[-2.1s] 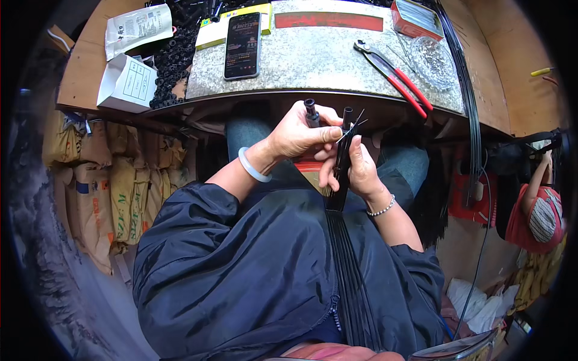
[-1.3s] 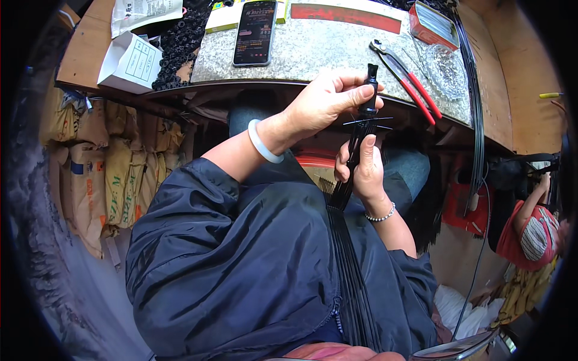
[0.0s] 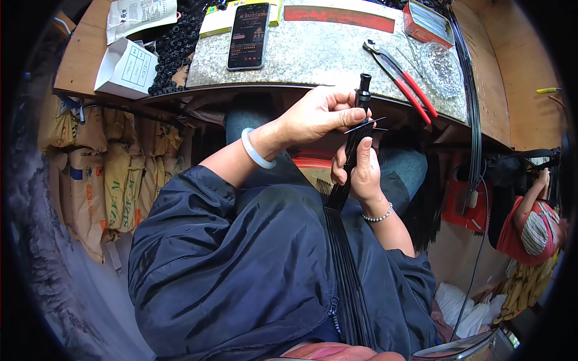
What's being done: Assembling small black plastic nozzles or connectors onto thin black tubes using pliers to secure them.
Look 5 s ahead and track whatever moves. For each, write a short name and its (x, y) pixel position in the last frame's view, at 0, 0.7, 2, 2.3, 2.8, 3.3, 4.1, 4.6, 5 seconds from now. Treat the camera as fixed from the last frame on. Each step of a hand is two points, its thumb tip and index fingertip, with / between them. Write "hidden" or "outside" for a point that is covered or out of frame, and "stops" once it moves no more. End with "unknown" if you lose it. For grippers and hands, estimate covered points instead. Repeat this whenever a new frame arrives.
bundle of thin black umbrella ribs: (335, 217) (333, 218) (351, 218) (354, 137) (359, 122) (343, 121) stops
long black plastic runner sleeve: (362, 96) (368, 101) (383, 185) (380, 68) (390, 60) (368, 61) (362, 61) stops
left hand: (364, 116)/(367, 118) (362, 140)/(369, 106) (351, 195)/(365, 183) (346, 84)/(374, 91) (384, 134)/(369, 73) (359, 92)/(359, 76) (353, 89)/(357, 78) (357, 91)/(352, 70) (355, 90)/(349, 70)
right hand: (370, 138)/(339, 163) (375, 140)/(344, 161) (366, 198)/(334, 186) (374, 105)/(342, 125) (383, 106)/(348, 111) (365, 107)/(360, 106) (358, 105)/(348, 98) (353, 102)/(356, 94) (359, 101)/(353, 96)

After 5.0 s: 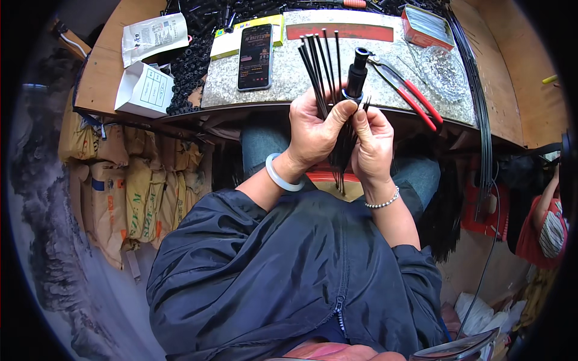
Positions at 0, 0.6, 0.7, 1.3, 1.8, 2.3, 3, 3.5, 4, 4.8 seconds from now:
bundle of thin black umbrella ribs: (341, 135) (340, 133) (339, 133) (340, 131) (337, 129) (329, 117) (325, 120) (303, 112) (301, 100) (309, 105)
long black plastic runner sleeve: (356, 75) (349, 77) (348, 77) (346, 76) (348, 77) (327, 68) (331, 75) (299, 72) (300, 56) (311, 56)
red-handled pliers: (406, 91) (406, 91) (406, 91) (406, 91) (406, 91) (406, 91) (406, 91) (396, 83) (397, 124) (381, 131)
left hand: (352, 104)/(346, 85) (350, 105)/(349, 87) (347, 105)/(351, 93) (346, 105)/(352, 90) (334, 102)/(355, 88) (363, 112)/(372, 97) (355, 105)/(367, 90) (331, 96)/(344, 84) (325, 82)/(338, 70) (338, 87)/(343, 75)
right hand: (358, 114)/(353, 109) (354, 117)/(352, 109) (352, 115)/(347, 111) (357, 114)/(350, 105) (351, 114)/(346, 112) (317, 148)/(328, 135) (350, 128)/(351, 127) (406, 99)/(415, 98) (406, 155)/(412, 127) (401, 161)/(413, 150)

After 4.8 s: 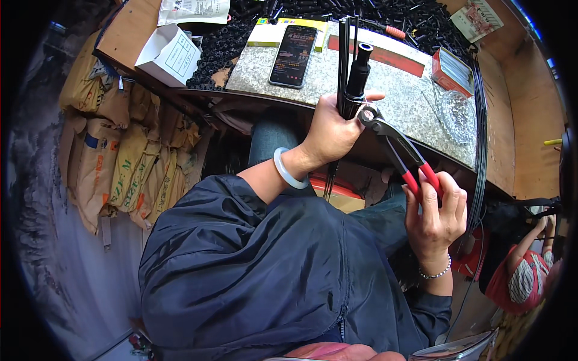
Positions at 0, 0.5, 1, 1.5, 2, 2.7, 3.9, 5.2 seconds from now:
bundle of thin black umbrella ribs: (344, 116) (351, 129) (352, 134) (355, 136) (358, 129) (366, 139) (353, 119) (355, 133)
long black plastic runner sleeve: (359, 72) (371, 96) (372, 103) (379, 109) (381, 93) (388, 113) (374, 86) (375, 104)
red-handled pliers: (404, 155) (388, 173) (388, 193) (397, 179) (441, 147) (434, 132) (417, 158) (388, 195)
left hand: (376, 107)/(381, 97) (380, 130)/(392, 124) (378, 141)/(392, 132) (379, 136)/(394, 128) (390, 131)/(402, 122) (391, 148)/(402, 137) (380, 110)/(394, 102) (390, 132)/(399, 126)
right hand: (413, 185)/(427, 178) (393, 210)/(398, 181) (387, 228)/(382, 204) (400, 197)/(402, 198) (406, 176)/(412, 172) (386, 150)/(396, 136) (420, 184)/(435, 173) (380, 239)/(374, 213)

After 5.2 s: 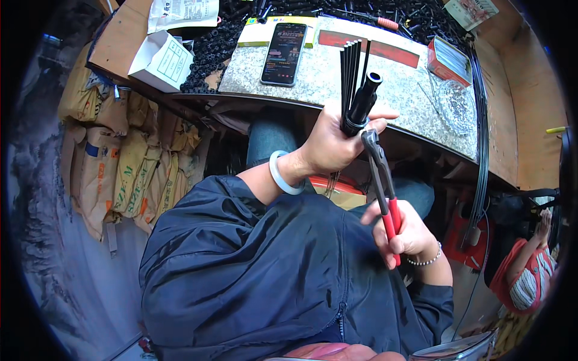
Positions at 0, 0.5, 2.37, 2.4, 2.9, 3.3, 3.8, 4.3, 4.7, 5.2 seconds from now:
bundle of thin black umbrella ribs: (346, 129) (344, 129) (354, 131) (353, 132) (350, 133) (349, 131) (350, 132) (344, 116) (333, 108) (340, 108)
long black plastic runner sleeve: (365, 98) (362, 98) (372, 107) (371, 108) (367, 107) (363, 101) (364, 102) (355, 83) (343, 71) (357, 78)
red-handled pliers: (384, 191) (388, 172) (360, 192) (359, 193) (391, 185) (365, 206) (363, 202) (414, 93) (391, 153) (390, 156)
left hand: (382, 126)/(392, 120) (377, 123)/(387, 114) (389, 142)/(397, 118) (388, 143)/(396, 120) (383, 134)/(393, 127) (384, 130)/(397, 116) (388, 141)/(396, 116) (376, 114)/(385, 101) (368, 102)/(379, 93) (370, 105)/(381, 97)
right hand: (377, 237)/(370, 210) (392, 196)/(389, 160) (371, 135)/(383, 126) (371, 135)/(382, 127) (397, 128)/(404, 123) (368, 141)/(377, 132) (368, 137)/(377, 129) (383, 122)/(393, 95) (390, 178)/(382, 154) (393, 175)/(385, 176)

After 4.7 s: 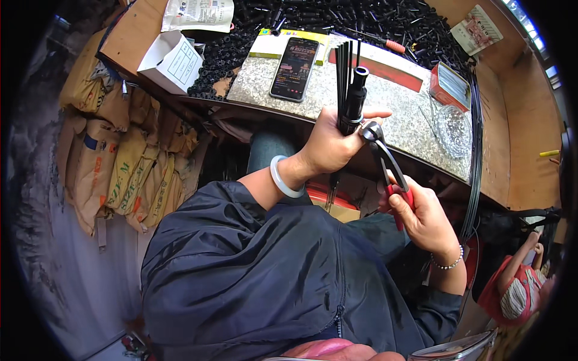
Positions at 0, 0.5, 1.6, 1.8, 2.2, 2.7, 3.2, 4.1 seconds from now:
bundle of thin black umbrella ribs: (343, 128) (349, 128) (309, 120) (370, 190) (409, 193) (441, 195) (424, 189) (401, 205)
long black plastic runner sleeve: (356, 94) (368, 101) (266, 63) (296, 121) hidden hidden hidden (330, 209)
red-handled pliers: (392, 173) (391, 177) (414, 123) stops
left hand: (376, 125)/(387, 118) (377, 128)/(388, 121) (330, 80)/(348, 78) (326, 119)/(352, 139) unknown
right hand: (390, 197)/(384, 174) (394, 194)/(385, 194) (368, 197)/(376, 170) (422, 247)/(418, 198) (380, 181)/(377, 193) (370, 188)/(376, 194) (367, 186)/(379, 186) (489, 221)/(466, 200)

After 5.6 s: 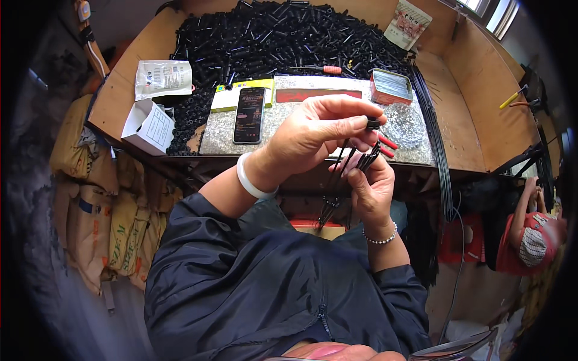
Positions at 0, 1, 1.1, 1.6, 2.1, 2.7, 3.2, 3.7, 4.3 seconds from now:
bundle of thin black umbrella ribs: (348, 173) (342, 178) (342, 179) (339, 181) (339, 185) (342, 185) (344, 193) (341, 196) (337, 198)
short black plastic notched cap: (372, 124) (365, 129) (363, 133) (363, 141) (369, 152) (369, 151) (366, 155) (359, 148) (358, 152)
left hand: (358, 118)/(377, 107) (354, 128)/(368, 113) (354, 145)/(367, 121) (355, 157)/(366, 132) (357, 160)/(371, 144) (357, 160)/(371, 142) (354, 162)/(370, 118) (361, 163)/(367, 136) (357, 164)/(364, 139)
right hand: (347, 173)/(349, 163) (345, 170)/(346, 162) (346, 170)/(346, 160) (350, 169)/(347, 159) (354, 172)/(352, 160) (371, 164)/(356, 158) (363, 171)/(343, 165) (363, 167)/(357, 163) (350, 178)/(348, 172)

